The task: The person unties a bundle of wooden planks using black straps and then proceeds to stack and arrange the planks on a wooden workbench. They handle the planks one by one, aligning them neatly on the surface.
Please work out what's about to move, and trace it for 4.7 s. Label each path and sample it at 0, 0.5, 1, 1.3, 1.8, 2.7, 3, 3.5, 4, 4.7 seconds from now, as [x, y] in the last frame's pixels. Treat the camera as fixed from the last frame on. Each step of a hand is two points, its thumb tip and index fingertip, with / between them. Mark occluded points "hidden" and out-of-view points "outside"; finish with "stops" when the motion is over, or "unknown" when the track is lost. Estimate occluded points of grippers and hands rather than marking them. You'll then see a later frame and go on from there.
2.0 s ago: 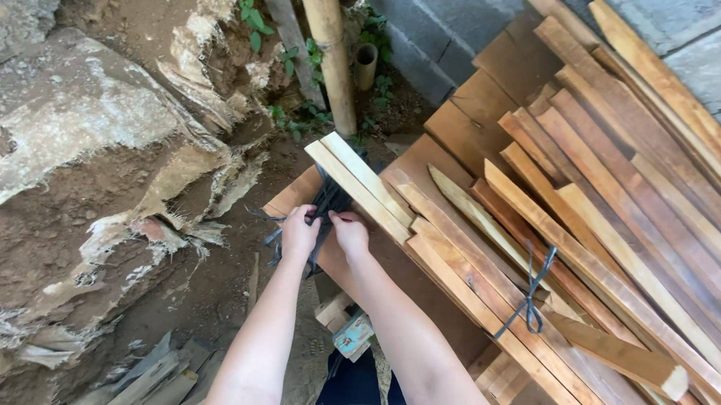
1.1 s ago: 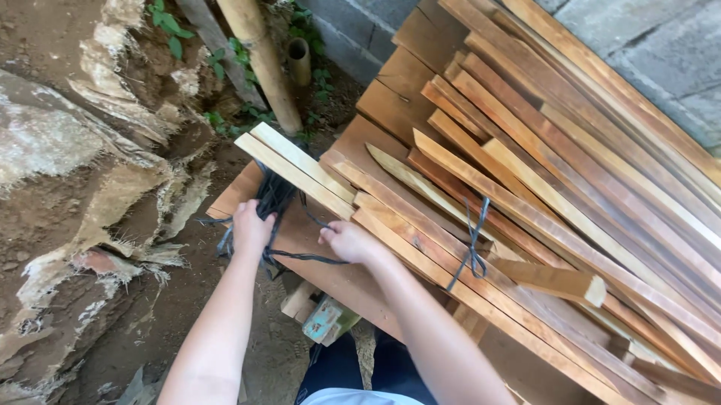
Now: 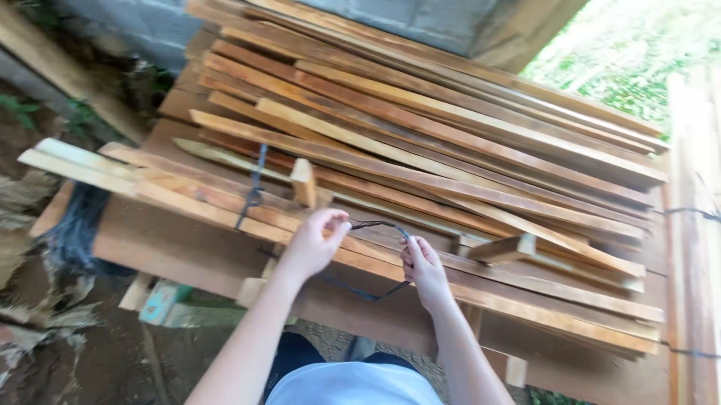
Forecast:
black plastic strap: [403, 235] [419, 270] [399, 326] [396, 330] [397, 337] [403, 331] [401, 332] [399, 335] [422, 314] [438, 274]
left hand: [348, 226]/[348, 217] [401, 342]/[402, 337] [381, 294]/[382, 298] [409, 251]/[411, 251] [437, 265]/[421, 269] [442, 266]/[426, 269] [442, 269]/[425, 273] [442, 252]/[444, 239] [434, 255]/[422, 218] [433, 251]/[440, 254]
right hand: [411, 239]/[401, 243] [427, 278]/[419, 283] [409, 301]/[399, 307] [428, 302]/[420, 301] [422, 309]/[414, 305] [419, 308]/[411, 307] [418, 310]/[410, 310] [424, 313]/[412, 317] [424, 327]/[413, 331] [463, 222]/[452, 230]

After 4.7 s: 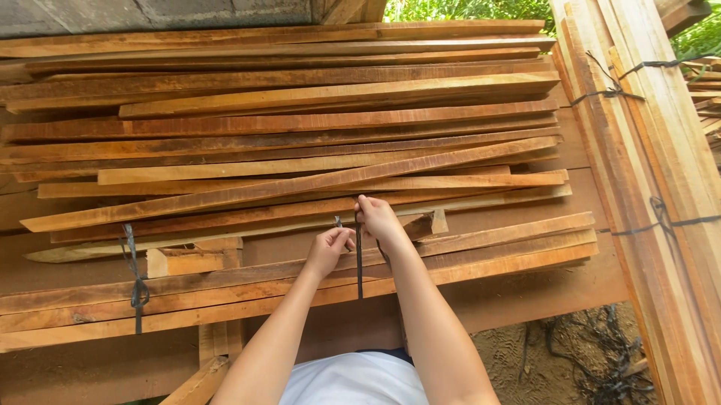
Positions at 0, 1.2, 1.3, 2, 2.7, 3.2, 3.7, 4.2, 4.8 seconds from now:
black plastic strap: [359, 259] [356, 236] [356, 234] [360, 234] [352, 244] [363, 245] [372, 246] [356, 244] [357, 239]
left hand: [348, 234]/[357, 233] [342, 215]/[335, 191] [331, 222]/[335, 201] [346, 236]/[348, 234] [352, 234]/[352, 233] [353, 234]/[352, 231] [350, 228]/[352, 224] [352, 240]/[355, 236] [353, 231]/[352, 229]
right hand: [361, 196]/[353, 210] [350, 239]/[347, 242] [352, 237]/[347, 240] [365, 217]/[351, 226] [368, 218]/[361, 222] [364, 255]/[362, 256] [372, 255]/[362, 259] [348, 210]/[341, 218] [357, 248]/[353, 247]

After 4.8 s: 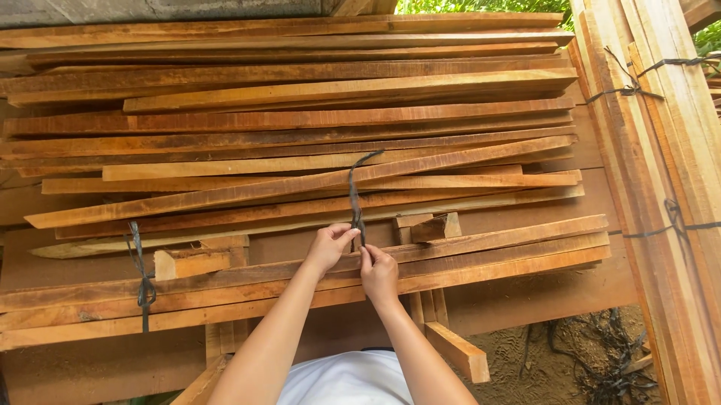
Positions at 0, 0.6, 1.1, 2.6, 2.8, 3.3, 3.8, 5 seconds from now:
left hand: [357, 232]/[356, 230] [360, 240]/[359, 236] [353, 253]/[358, 242] [356, 247]/[358, 246] [355, 250]/[358, 249] [356, 235]/[359, 236] [360, 236]/[359, 236] [354, 237]/[351, 249]
right hand: [361, 250]/[358, 249] [353, 251]/[350, 251] [358, 242]/[354, 252] [364, 212]/[360, 213] [351, 212]/[348, 213] [352, 251]/[354, 244] [357, 248]/[355, 245] [361, 241]/[355, 249]

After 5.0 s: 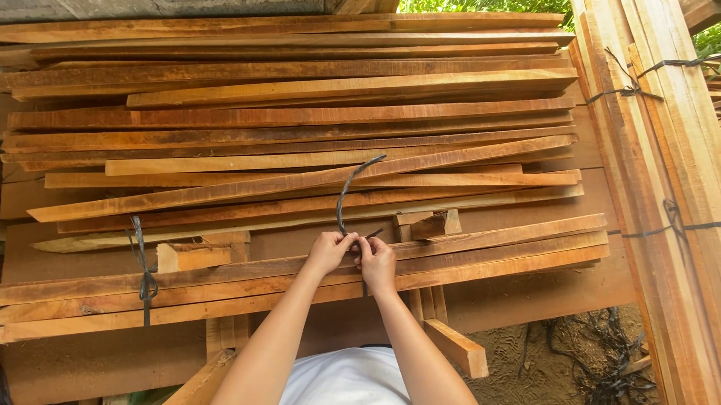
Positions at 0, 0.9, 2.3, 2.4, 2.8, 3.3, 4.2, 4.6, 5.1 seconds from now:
right hand: [362, 240]/[355, 248] [363, 238]/[356, 244] [360, 252]/[359, 254] [361, 255]/[357, 254] [363, 256]/[360, 258] [359, 250]/[358, 239] [346, 275]/[347, 280] [358, 264]/[355, 279] [346, 270]/[347, 278]

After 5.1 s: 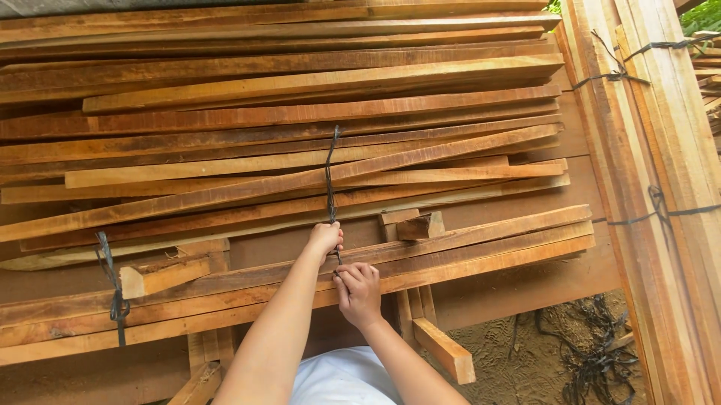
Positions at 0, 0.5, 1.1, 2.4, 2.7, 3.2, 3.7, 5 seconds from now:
black plastic strap: [337, 252] [346, 249] [341, 250] [343, 252] [344, 254] [345, 245] [349, 238] [343, 249]
left hand: [337, 224]/[344, 235] [347, 251]/[347, 254] [333, 207]/[341, 214] [342, 228]/[349, 236] [342, 226]/[349, 235] [339, 224]/[347, 233] [348, 240]/[351, 239] [337, 223]/[342, 229]
right hand: [333, 275]/[335, 283] [336, 275]/[338, 279] [336, 276]/[338, 279] [343, 262]/[340, 278] [340, 276]/[339, 285] [355, 234]/[347, 251] [357, 222]/[349, 234] [347, 260]/[339, 262]

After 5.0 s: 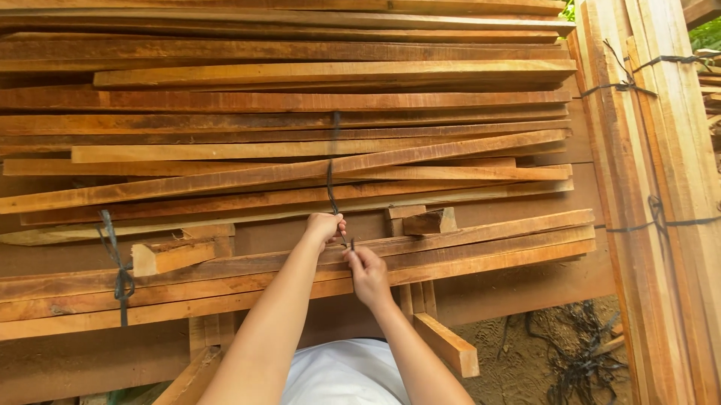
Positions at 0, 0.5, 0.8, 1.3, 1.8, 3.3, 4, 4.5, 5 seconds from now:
black plastic strap: [345, 242] [347, 237] [347, 238] [350, 234] [352, 239] [354, 246] [353, 243] [352, 250] [357, 249]
left hand: [338, 216]/[343, 222] [341, 210]/[346, 216] [338, 215]/[343, 221] [350, 215]/[360, 205] [338, 244]/[342, 242] [347, 245]/[349, 244] [345, 241]/[347, 242] [342, 238]/[342, 238] [349, 233]/[346, 230]
right hand: [351, 254]/[342, 255] [358, 240]/[348, 242] [350, 236]/[353, 237] [349, 234]/[344, 241] [352, 240]/[349, 240] [356, 246]/[355, 250] [357, 246]/[359, 252] [365, 266]/[363, 268] [366, 256]/[362, 252]

